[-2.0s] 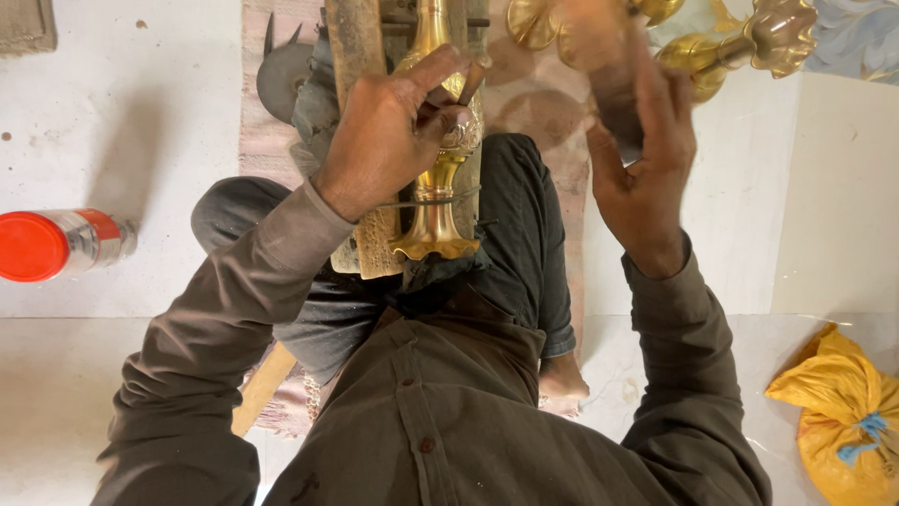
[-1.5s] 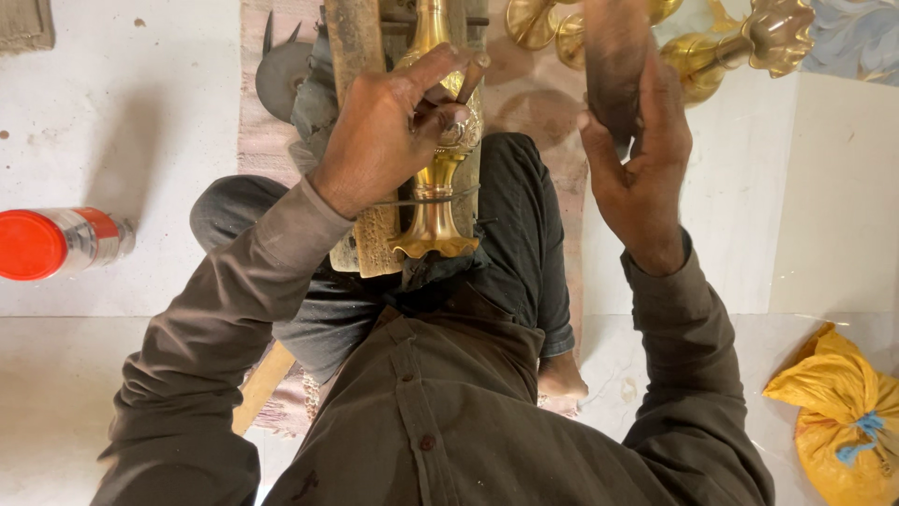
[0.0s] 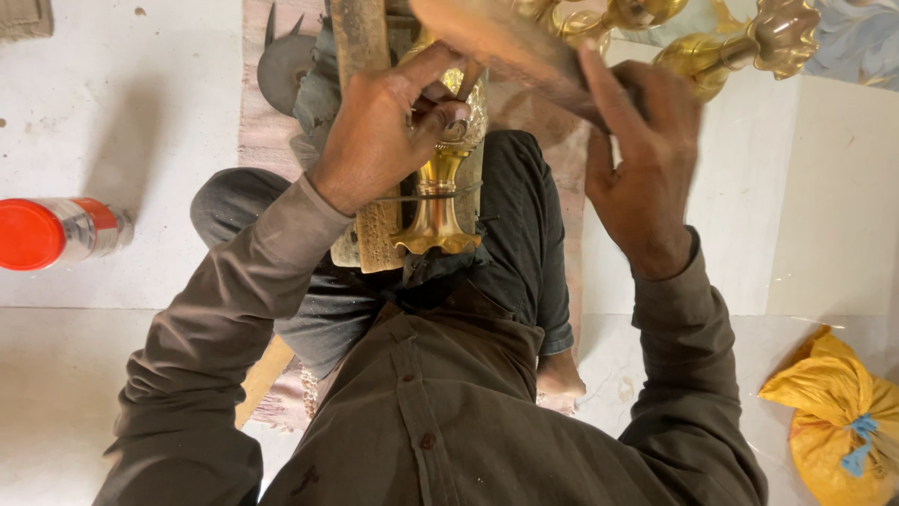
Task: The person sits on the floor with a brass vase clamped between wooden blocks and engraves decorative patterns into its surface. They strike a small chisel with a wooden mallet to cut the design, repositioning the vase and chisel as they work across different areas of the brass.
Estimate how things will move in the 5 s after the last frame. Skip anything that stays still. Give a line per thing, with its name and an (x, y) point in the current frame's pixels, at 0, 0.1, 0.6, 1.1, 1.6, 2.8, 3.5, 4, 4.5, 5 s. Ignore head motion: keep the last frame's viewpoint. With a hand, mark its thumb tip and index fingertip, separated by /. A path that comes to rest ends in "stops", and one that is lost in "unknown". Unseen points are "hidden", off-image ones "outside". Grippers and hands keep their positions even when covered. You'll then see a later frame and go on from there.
flat wooden mallet: (531, 59) (602, 67) (602, 61) (633, 56) (548, 66) (624, 76) (627, 70) (615, 74) (554, 84) (537, 94)
small engraving chisel: (466, 84) (467, 86) (467, 84) (467, 89) (465, 90) (464, 92) (464, 91) (463, 95) (463, 100) (459, 104)
left hand: (453, 107)/(469, 60) (460, 111)/(470, 54) (461, 112)/(468, 54) (456, 115)/(469, 60) (458, 117)/(468, 60) (460, 119)/(469, 66) (455, 121)/(473, 71) (457, 121)/(472, 69) (449, 121)/(464, 70) (449, 129)/(466, 86)
right hand: (604, 113)/(587, 56) (602, 120)/(617, 53) (594, 117)/(618, 43) (605, 121)/(662, 48) (592, 133)/(595, 66) (613, 138)/(629, 76) (611, 141)/(667, 62) (610, 148)/(653, 76) (607, 148)/(610, 93) (608, 156)/(598, 101)

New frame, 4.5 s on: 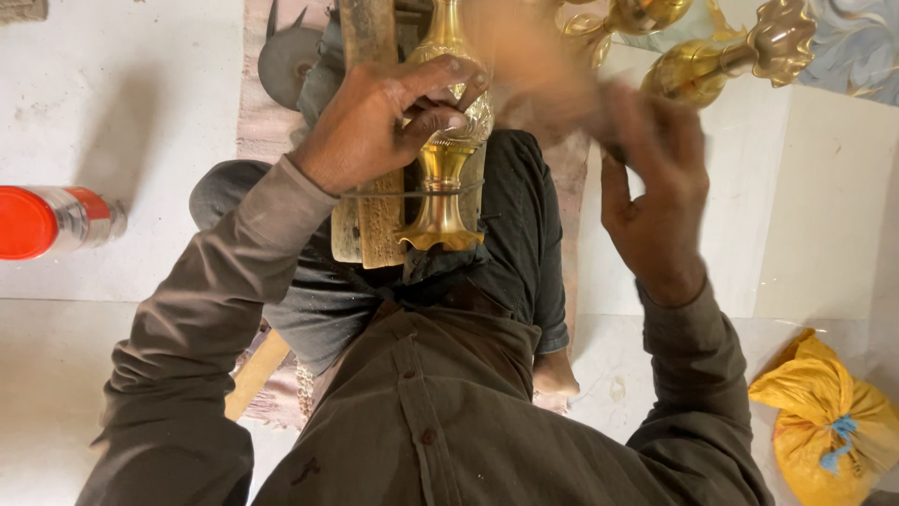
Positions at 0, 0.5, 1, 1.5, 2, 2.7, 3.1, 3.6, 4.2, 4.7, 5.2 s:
flat wooden mallet: (559, 84) (541, 94) (536, 97) (522, 126) (546, 117) (584, 86) (617, 83) (606, 79) (562, 60) (545, 51) (524, 47)
small engraving chisel: (468, 97) (464, 102) (462, 105) (447, 87) (492, 96) (497, 89) (490, 79) (473, 94) (459, 104) (464, 91) (467, 88)
left hand: (452, 118)/(470, 67) (452, 126)/(471, 83) (450, 127)/(466, 88) (454, 114)/(452, 62) (481, 124)/(504, 71) (479, 109)/(510, 55) (470, 107)/(493, 47) (463, 118)/(476, 57) (461, 125)/(461, 78) (458, 119)/(464, 59) (460, 109)/(468, 52)
right hand: (609, 149)/(615, 94) (608, 157)/(602, 103) (612, 165)/(609, 111) (575, 187)/(571, 129) (583, 176)/(589, 116) (605, 148)/(635, 83) (611, 140)/(635, 71) (620, 135)/(634, 62) (621, 129)/(638, 73) (603, 110)/(603, 54) (601, 102)/(595, 39)

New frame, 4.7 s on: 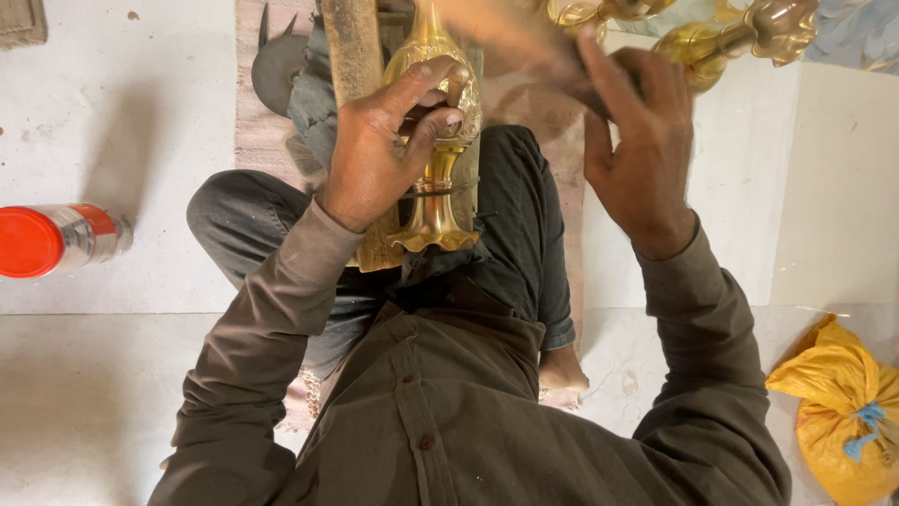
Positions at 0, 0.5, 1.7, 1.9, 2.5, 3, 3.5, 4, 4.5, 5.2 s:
flat wooden mallet: (534, 45) (511, 42) (480, 64) (508, 48) (505, 76) (477, 70) (477, 68) (480, 46) (476, 94) (498, 76)
small engraving chisel: (454, 90) (457, 87) (449, 110) (446, 101) (432, 103) (427, 111) (427, 111) (435, 102) (432, 104) (427, 106)
left hand: (449, 118)/(451, 58) (451, 109)/(454, 50) (452, 125)/(446, 99) (450, 125)/(438, 84) (446, 125)/(433, 81) (451, 122)/(437, 98) (453, 120)/(440, 99) (450, 124)/(437, 84) (448, 130)/(441, 109) (448, 126)/(426, 87)
right hand: (598, 101)/(593, 44) (594, 93)/(582, 30) (585, 101)/(559, 57) (593, 113)/(574, 48) (588, 106)/(555, 67) (597, 95)/(533, 53) (608, 92)/(543, 51) (575, 109)/(564, 45) (588, 107)/(533, 83) (585, 99)/(548, 69)

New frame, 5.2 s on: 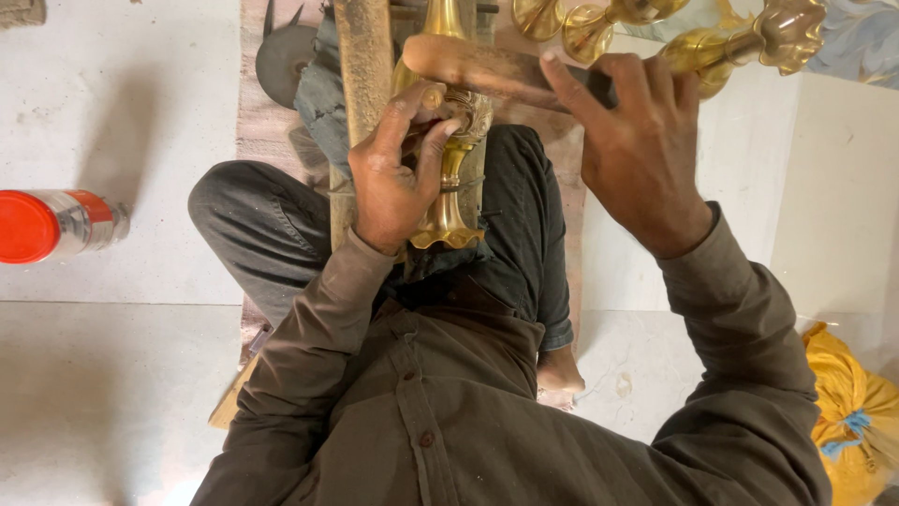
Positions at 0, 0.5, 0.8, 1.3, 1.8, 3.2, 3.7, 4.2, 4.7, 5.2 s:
flat wooden mallet: (506, 74) (479, 75) (482, 69) (463, 99) (484, 73) (446, 67) (464, 52) (464, 86) (516, 66) (454, 101)
small engraving chisel: (434, 103) (425, 117) (426, 112) (424, 112) (421, 113) (419, 124) (420, 115) (420, 128) (415, 112) (395, 99)
left hand: (454, 123)/(434, 83) (449, 121)/(438, 96) (451, 120)/(435, 94) (442, 128)/(435, 114) (441, 121)/(419, 92) (437, 134)/(417, 112) (439, 135)/(413, 100) (439, 131)/(420, 106) (434, 127)/(408, 94) (432, 132)/(420, 114)
right hand: (592, 101)/(557, 69) (610, 91)/(551, 51) (614, 94)/(544, 58) (597, 97)/(524, 68) (610, 101)/(553, 62) (586, 110)/(545, 55) (604, 92)/(544, 46) (575, 93)/(515, 61) (623, 85)/(557, 47) (567, 103)/(509, 71)

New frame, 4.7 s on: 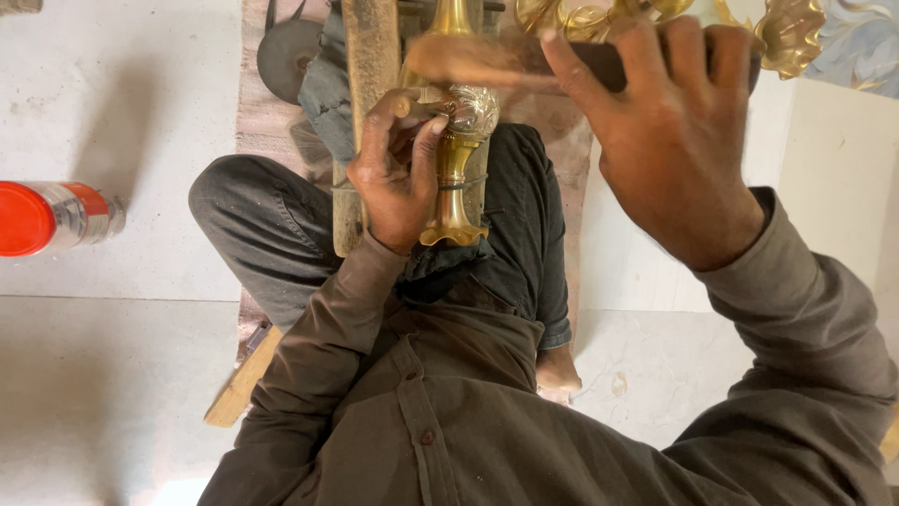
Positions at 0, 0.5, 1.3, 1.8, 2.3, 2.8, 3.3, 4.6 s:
flat wooden mallet: (523, 63) (462, 97) (527, 99) (533, 171) (531, 200) (563, 210) (593, 218) (581, 172)
small engraving chisel: (419, 108) (399, 94) (363, 70) (529, 109) (523, 138) (520, 151) (522, 146) (534, 122)
left hand: (437, 124)/(412, 90) (435, 128)/(423, 111) (380, 61)/(341, 17) (491, 119)/(519, 99) (493, 135)/(526, 112) (487, 143)/(537, 135) (493, 143)/(537, 134) (499, 123)/(518, 107)
right hand: (628, 84)/(564, 45) (574, 100)/(518, 68) (562, 166)/(580, 105) (519, 229)/(549, 187) (513, 239)/(544, 198) (521, 234)/(559, 218) (536, 236)/(586, 215) (550, 234)/(594, 193)

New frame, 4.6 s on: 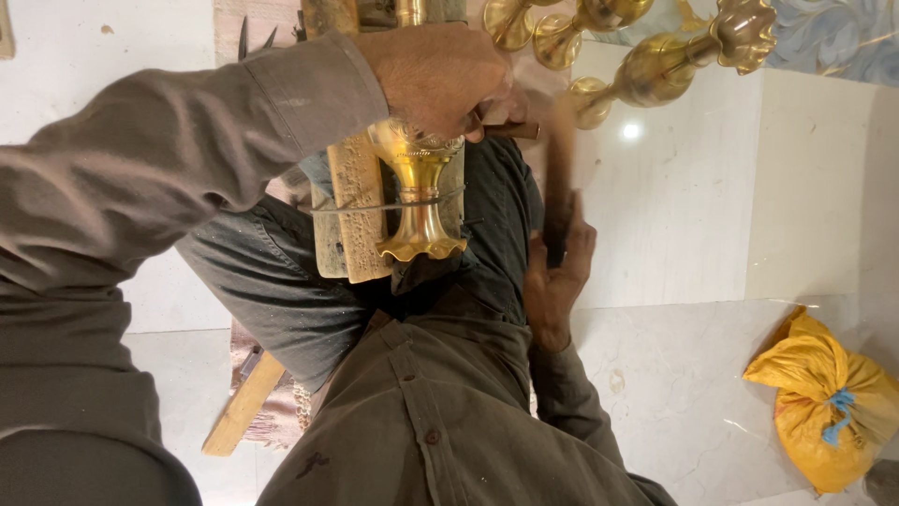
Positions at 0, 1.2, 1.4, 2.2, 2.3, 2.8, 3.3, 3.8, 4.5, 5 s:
flat wooden mallet: (559, 176) (589, 178) (566, 169) (621, 183) (585, 186) (585, 180) (557, 158) (571, 163) (557, 170) (570, 180)
small engraving chisel: (508, 131) (507, 119) (508, 119) (499, 119) (501, 118) (499, 118) (495, 118) (494, 123) (489, 135) (490, 142)
left hand: (474, 134)/(492, 118) (463, 128)/(510, 92) (473, 133)/(506, 95) (464, 124)/(515, 93) (461, 123)/(469, 104) (457, 127)/(486, 101) (457, 133)/(478, 100) (462, 141)/(501, 105) (458, 143)/(499, 111) (456, 147)/(468, 126)
right hand: (534, 238)/(573, 195) (561, 229)/(603, 188) (556, 233)/(588, 188) (569, 224)/(616, 189) (555, 224)/(582, 195) (559, 222)/(584, 186) (553, 223)/(583, 176) (552, 225)/(590, 182) (540, 229)/(575, 189) (539, 234)/(583, 197)

